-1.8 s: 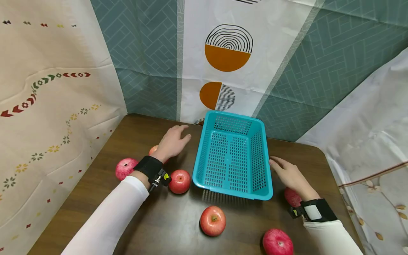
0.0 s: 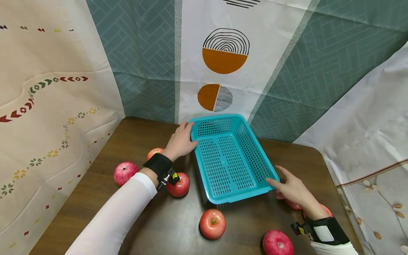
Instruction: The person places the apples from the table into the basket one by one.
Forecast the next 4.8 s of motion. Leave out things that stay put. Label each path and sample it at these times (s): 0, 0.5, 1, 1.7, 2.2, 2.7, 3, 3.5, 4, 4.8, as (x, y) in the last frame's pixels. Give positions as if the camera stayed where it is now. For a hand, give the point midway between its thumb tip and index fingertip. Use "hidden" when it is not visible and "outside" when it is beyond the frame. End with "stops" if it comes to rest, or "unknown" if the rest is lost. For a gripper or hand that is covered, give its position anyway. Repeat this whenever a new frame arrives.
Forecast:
turquoise plastic basket: (231, 159) (228, 162) (230, 162) (228, 160) (226, 153) (228, 146) stops
left hand: (194, 131) (196, 137) (193, 133) (180, 143) (181, 149) (187, 128) (187, 127) (187, 128) stops
right hand: (270, 172) (274, 163) (269, 168) (264, 170) (270, 163) (271, 158) stops

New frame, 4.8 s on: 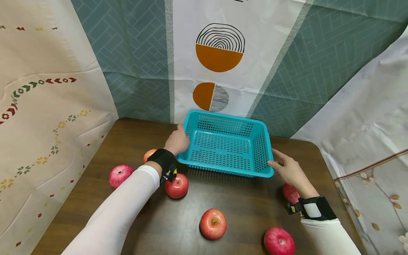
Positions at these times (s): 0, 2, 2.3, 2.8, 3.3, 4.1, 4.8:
small red apple: hidden (311, 205) (312, 205) (313, 206) (303, 186) (288, 152) (251, 144)
right hand: (269, 156) (305, 204) stops

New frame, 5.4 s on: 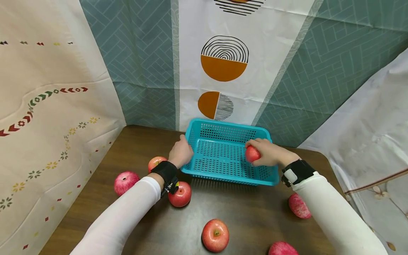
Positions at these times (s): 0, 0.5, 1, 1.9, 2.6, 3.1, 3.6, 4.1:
small red apple: (254, 153) (251, 147) (246, 149) (246, 149) (247, 149) stops
right hand: (247, 155) (245, 147) (241, 150) (241, 147) (242, 150) (253, 156) (279, 170) (295, 187)

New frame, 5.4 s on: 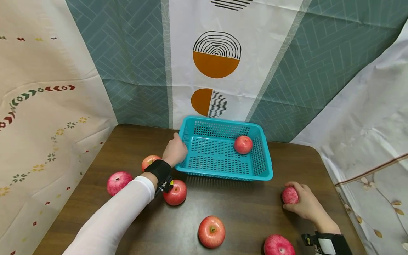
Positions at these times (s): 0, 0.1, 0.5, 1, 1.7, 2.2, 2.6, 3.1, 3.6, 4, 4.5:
mottled pink-red apple: (292, 196) (292, 196) (291, 195) (291, 195) (294, 187) (294, 170) (279, 159) (257, 159) (247, 162) (245, 165) (244, 168)
right hand: (284, 197) (284, 197) (285, 197) (285, 196) (288, 188) (287, 167) (272, 157) (250, 158) (240, 161) (237, 165) (236, 170)

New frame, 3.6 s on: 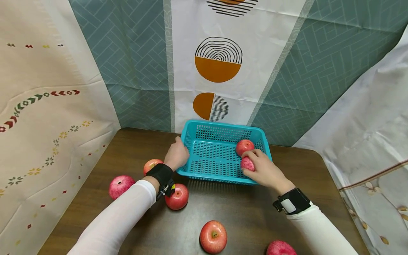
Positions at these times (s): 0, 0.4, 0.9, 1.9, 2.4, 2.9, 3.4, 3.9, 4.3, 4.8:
right hand: (241, 164) (239, 169) (238, 173) (238, 170) (238, 168) (240, 164) (241, 165) (245, 173) (252, 180) (258, 188)

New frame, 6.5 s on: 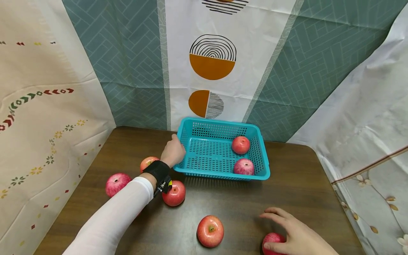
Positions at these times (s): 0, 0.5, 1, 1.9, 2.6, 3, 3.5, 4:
large crimson apple: (275, 244) (275, 244) (273, 245) (271, 243) (270, 237) (271, 231) (266, 220) (261, 209)
right hand: (260, 230) (261, 242) (261, 248) (261, 247) (259, 241) (260, 236) (256, 225) (251, 214)

